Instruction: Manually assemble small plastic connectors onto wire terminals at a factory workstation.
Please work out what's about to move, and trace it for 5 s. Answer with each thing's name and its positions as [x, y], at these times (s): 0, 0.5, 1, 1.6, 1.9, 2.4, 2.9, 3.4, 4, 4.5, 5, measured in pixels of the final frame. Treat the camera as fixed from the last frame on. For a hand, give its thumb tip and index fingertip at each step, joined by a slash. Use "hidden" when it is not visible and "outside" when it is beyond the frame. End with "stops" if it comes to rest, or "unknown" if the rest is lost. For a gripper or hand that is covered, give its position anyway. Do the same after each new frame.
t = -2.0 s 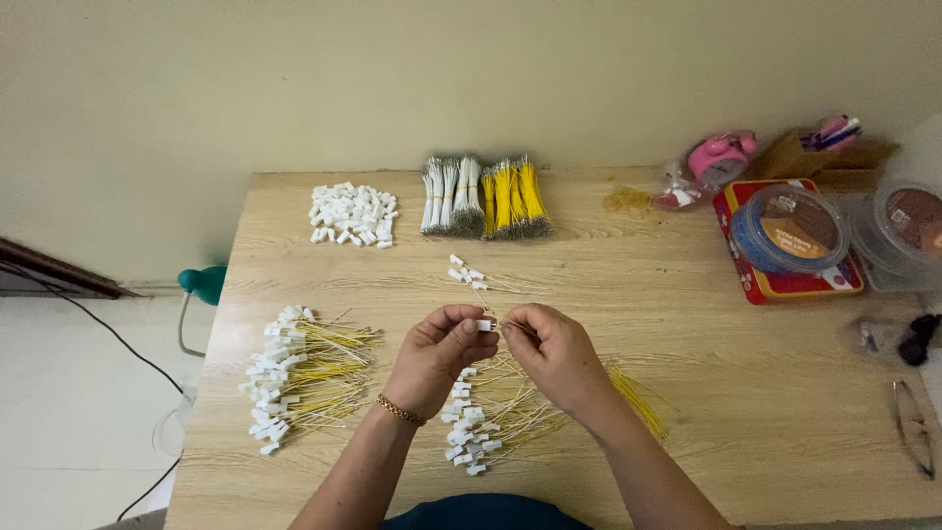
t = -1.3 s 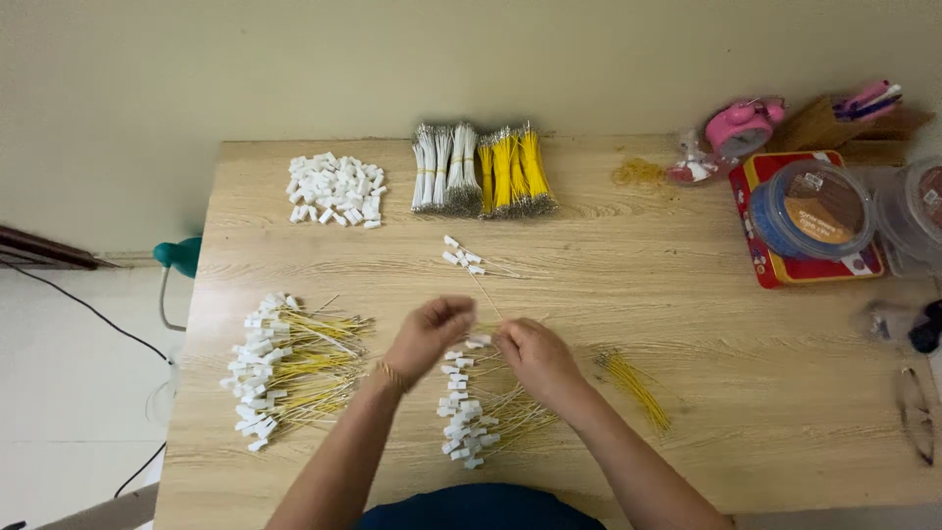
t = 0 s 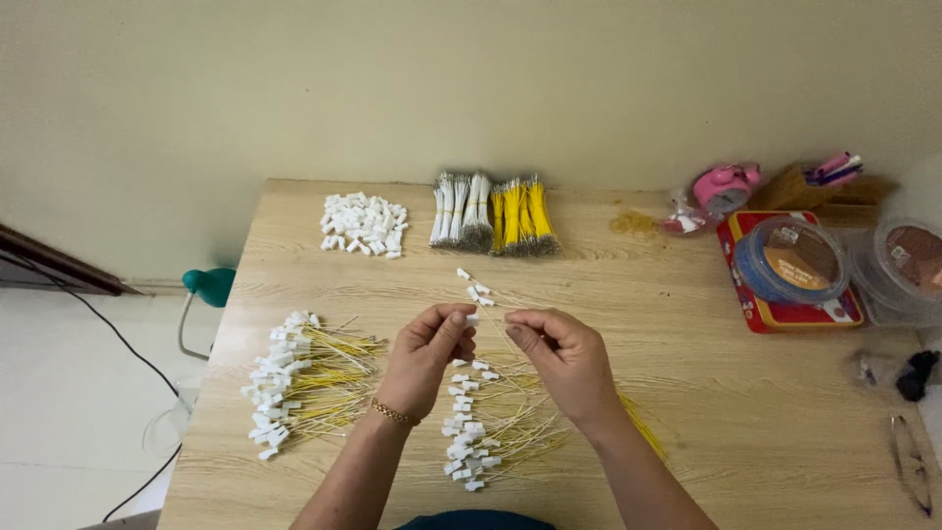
bunch of loose yellow wires: [640, 425] [640, 425] [640, 425] [640, 425] [640, 425] [640, 425] [625, 415] [621, 411] [657, 397] [620, 389] [606, 383]
white connector with wire: [471, 319] [486, 341] [491, 343] [496, 347] [499, 358] hidden hidden hidden hidden hidden hidden
white connector with wire: [473, 294] [473, 294] [473, 294] [473, 294] [473, 294] [473, 294] [476, 307] [441, 328] [426, 361] stops
left hand: [457, 314]/[471, 310] [464, 323]/[486, 323] [469, 327]/[487, 326] [478, 334]/[492, 335] [485, 347]/[494, 351] [469, 305]/[473, 290] [472, 313]/[470, 303] [445, 335]/[436, 326] [431, 371]/[424, 362] [434, 371]/[428, 361] [444, 372]/[443, 351]
right hand: [514, 329]/[508, 323] [515, 353]/[512, 351] [519, 354]/[515, 355] [518, 352]/[515, 354] [515, 359]/[516, 365] [544, 371]/[541, 363] [620, 413]/[627, 406] [621, 408]/[628, 407] [657, 372]/[655, 370] [618, 392]/[624, 398] [610, 352]/[594, 340]

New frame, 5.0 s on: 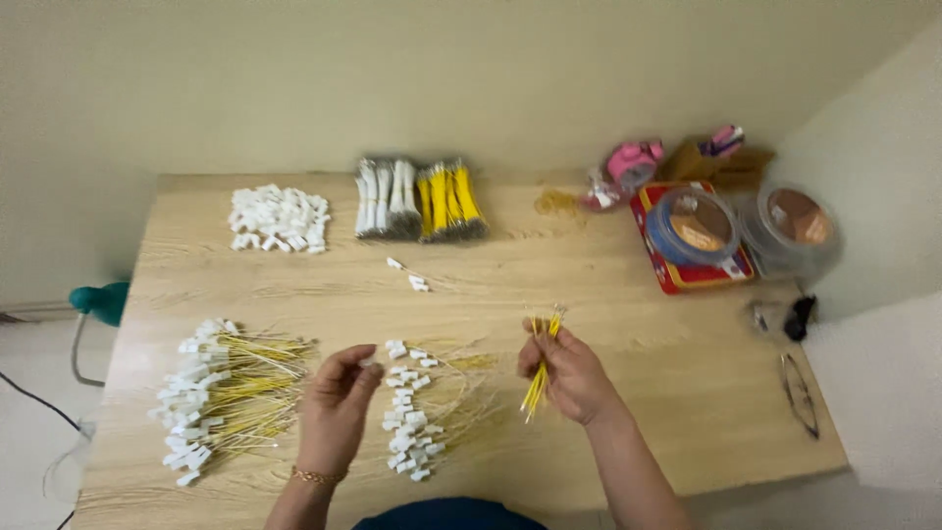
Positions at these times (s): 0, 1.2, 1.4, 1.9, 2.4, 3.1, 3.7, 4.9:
bunch of loose yellow wires: [542, 365] [491, 328] [505, 321] [474, 334] [457, 330] [522, 321] [503, 313] [485, 324]
white connector with wire: [364, 362] [454, 339] [440, 337] [428, 348] [429, 340] [395, 345] hidden hidden
white connector with wire: [395, 264] [395, 264] [395, 264] [395, 264] [395, 264] [395, 264] [393, 276] [450, 339]
left hand: [378, 374]/[375, 352] [449, 343]/[455, 342] [424, 337]/[439, 320] [406, 348]/[418, 335] [413, 341]/[418, 335] [389, 344]/[382, 335] [393, 277]/[392, 275] [438, 344]/[441, 328]
right hand: [543, 336]/[527, 325] [468, 347]/[466, 347] [486, 341]/[484, 347] [451, 357]/[468, 369] [453, 348]/[449, 344] [512, 321]/[510, 305] [482, 296]/[477, 297] [468, 342]/[470, 343]

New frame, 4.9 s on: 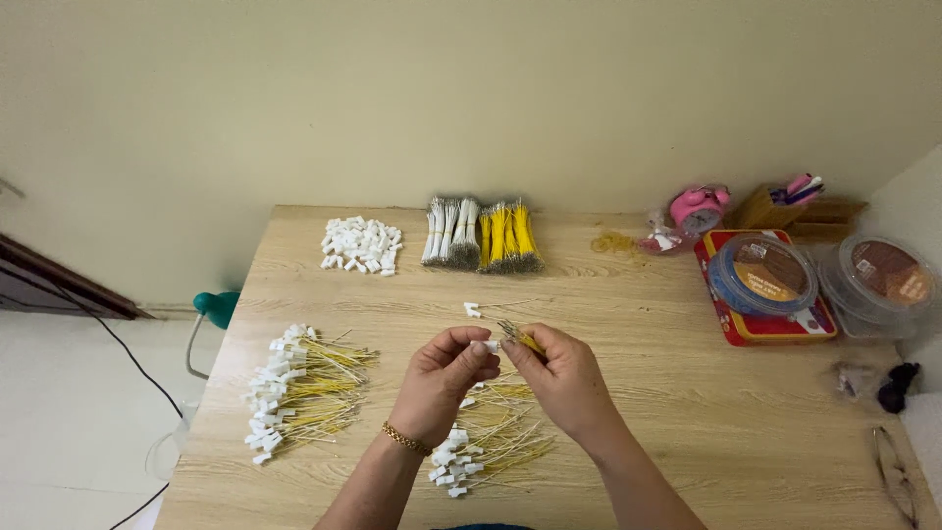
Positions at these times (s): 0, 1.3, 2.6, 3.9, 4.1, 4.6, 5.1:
bunch of loose yellow wires: [527, 342] [522, 343] [524, 350] [575, 349] [604, 354] [558, 342] [560, 332]
white connector with wire: [490, 346] [485, 336] [486, 343] [490, 373] [471, 373] hidden hidden
left hand: [480, 351]/[484, 338] [470, 336]/[481, 330] [469, 339]/[476, 334] [482, 375]/[483, 371] [465, 373]/[462, 369] [461, 352]/[492, 361] [470, 349]/[477, 348]
right hand: [507, 350]/[509, 352] [509, 351]/[507, 348] [507, 355]/[501, 342] [597, 320]/[566, 327] [604, 321]/[600, 323] [567, 320]/[564, 305] [551, 325]/[551, 316]

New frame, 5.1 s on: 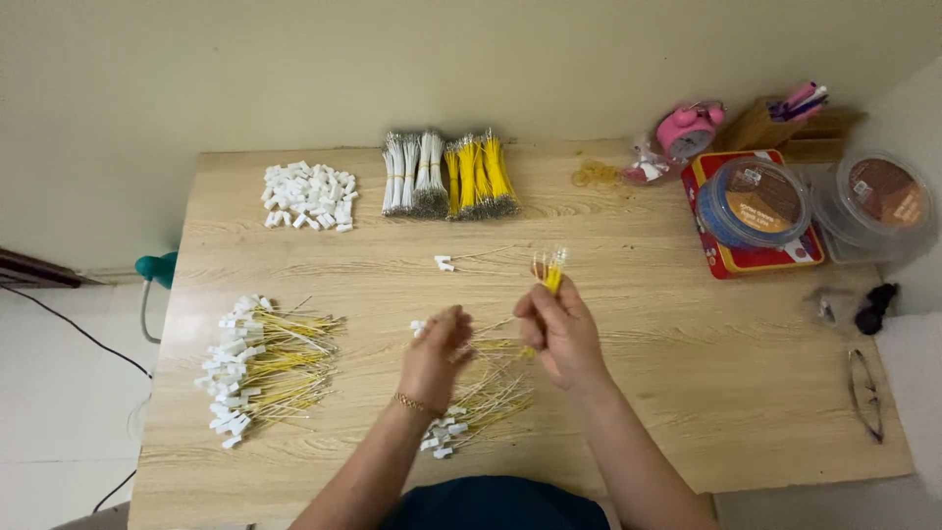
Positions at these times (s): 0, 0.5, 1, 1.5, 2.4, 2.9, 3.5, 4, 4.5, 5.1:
bunch of loose yellow wires: [548, 291] [544, 294] [525, 261] [505, 304] [512, 305] [510, 307] [505, 314] [498, 320] [488, 322] [523, 307]
white connector with wire: [446, 266] [445, 271] [447, 274] [455, 320] [468, 331] [461, 327] [468, 330] [466, 330] [469, 336] [452, 347]
left hand: [451, 313]/[458, 309] [447, 280]/[452, 272] [457, 283]/[461, 271] [444, 316]/[451, 303] [448, 319]/[457, 309] [442, 313]/[455, 304] [447, 317]/[458, 308] [447, 322]/[453, 312] [455, 327]/[459, 323] [455, 358]/[449, 349]
right hand: [538, 285]/[537, 275] [525, 285]/[523, 283] [512, 267]/[507, 280] [487, 321]/[490, 323] [496, 327]/[501, 334] [487, 335]/[496, 339] [486, 327]/[492, 327] [485, 333]/[487, 336] [484, 340]/[490, 336] [520, 318]/[513, 322]

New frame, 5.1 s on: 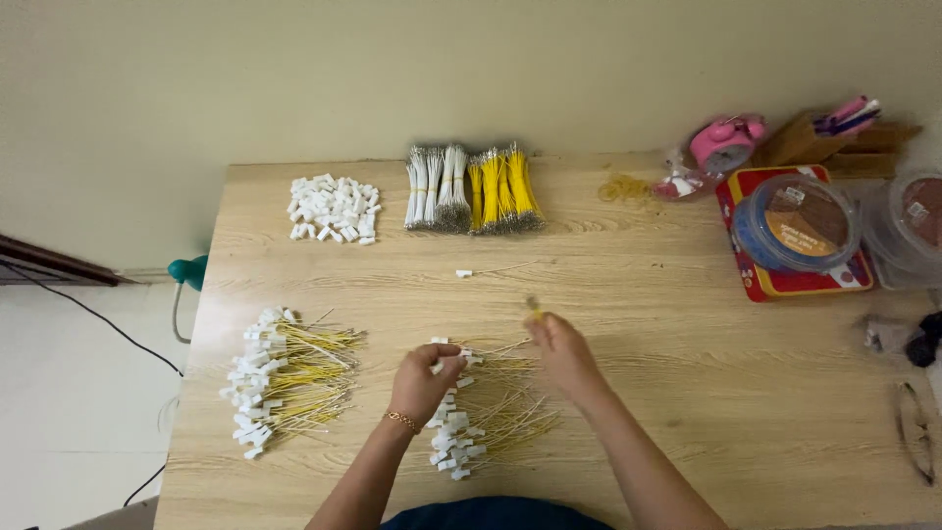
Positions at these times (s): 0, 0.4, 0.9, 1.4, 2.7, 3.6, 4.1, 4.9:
bunch of loose yellow wires: [536, 317] [540, 300] [536, 289] [494, 328] [488, 346] [485, 330] [487, 339] [633, 313]
white connector with wire: [464, 274] [462, 264] [469, 284] [457, 343] [463, 381] [477, 350] [461, 347] [462, 346]
left hand: [466, 365]/[461, 356] [459, 290]/[454, 267] [473, 295]/[478, 285] [470, 328]/[474, 318] [457, 341]/[462, 332] [456, 338]/[461, 332] [464, 331]/[467, 329] [446, 349]/[451, 344]
right hand: [532, 328]/[525, 332] [525, 306]/[524, 308] [510, 302]/[513, 296] [485, 341]/[484, 327] [485, 359]/[489, 359] [482, 341]/[486, 338] [483, 342]/[481, 342] [639, 294]/[628, 285]

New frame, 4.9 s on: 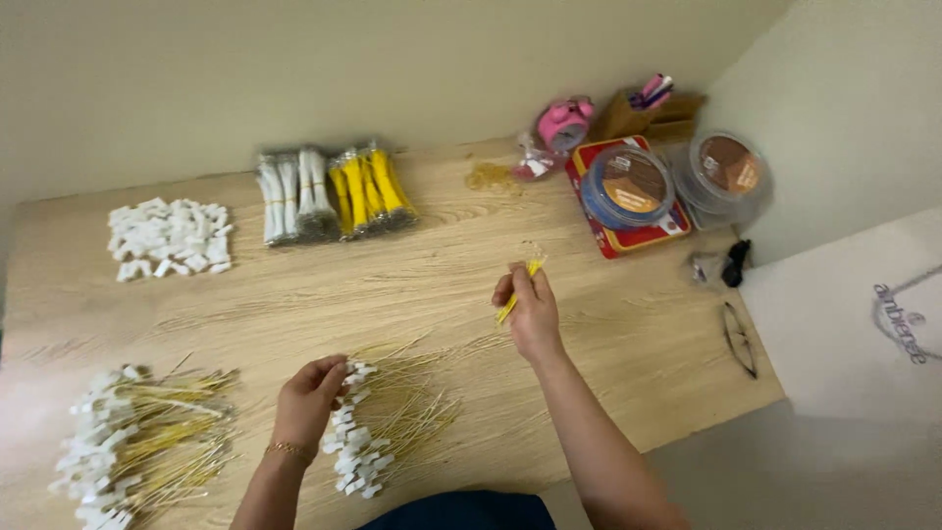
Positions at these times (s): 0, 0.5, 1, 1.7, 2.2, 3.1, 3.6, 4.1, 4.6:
bunch of loose yellow wires: [518, 291] [564, 263] [560, 203] [553, 230] stops
pile of wired white connectors: [371, 430] [371, 430] [371, 430] [371, 430] [369, 420] [374, 407] [370, 412] stops
left hand: [342, 370]/[347, 363] [342, 374]/[347, 367] [340, 384]/[343, 377] [333, 398]/[336, 380] [327, 438]/[320, 413] [375, 474]/[331, 418] [332, 443]/[299, 409] [301, 385]/[289, 358] [317, 398]/[325, 388]
right hand: [521, 271]/[510, 265] [553, 261]/[544, 255] [563, 214]/[567, 196] [417, 329]/[411, 319] [380, 371]/[382, 368] [381, 376]/[381, 359] [372, 372]/[369, 369] [386, 383]/[373, 364] [375, 385]/[375, 380]

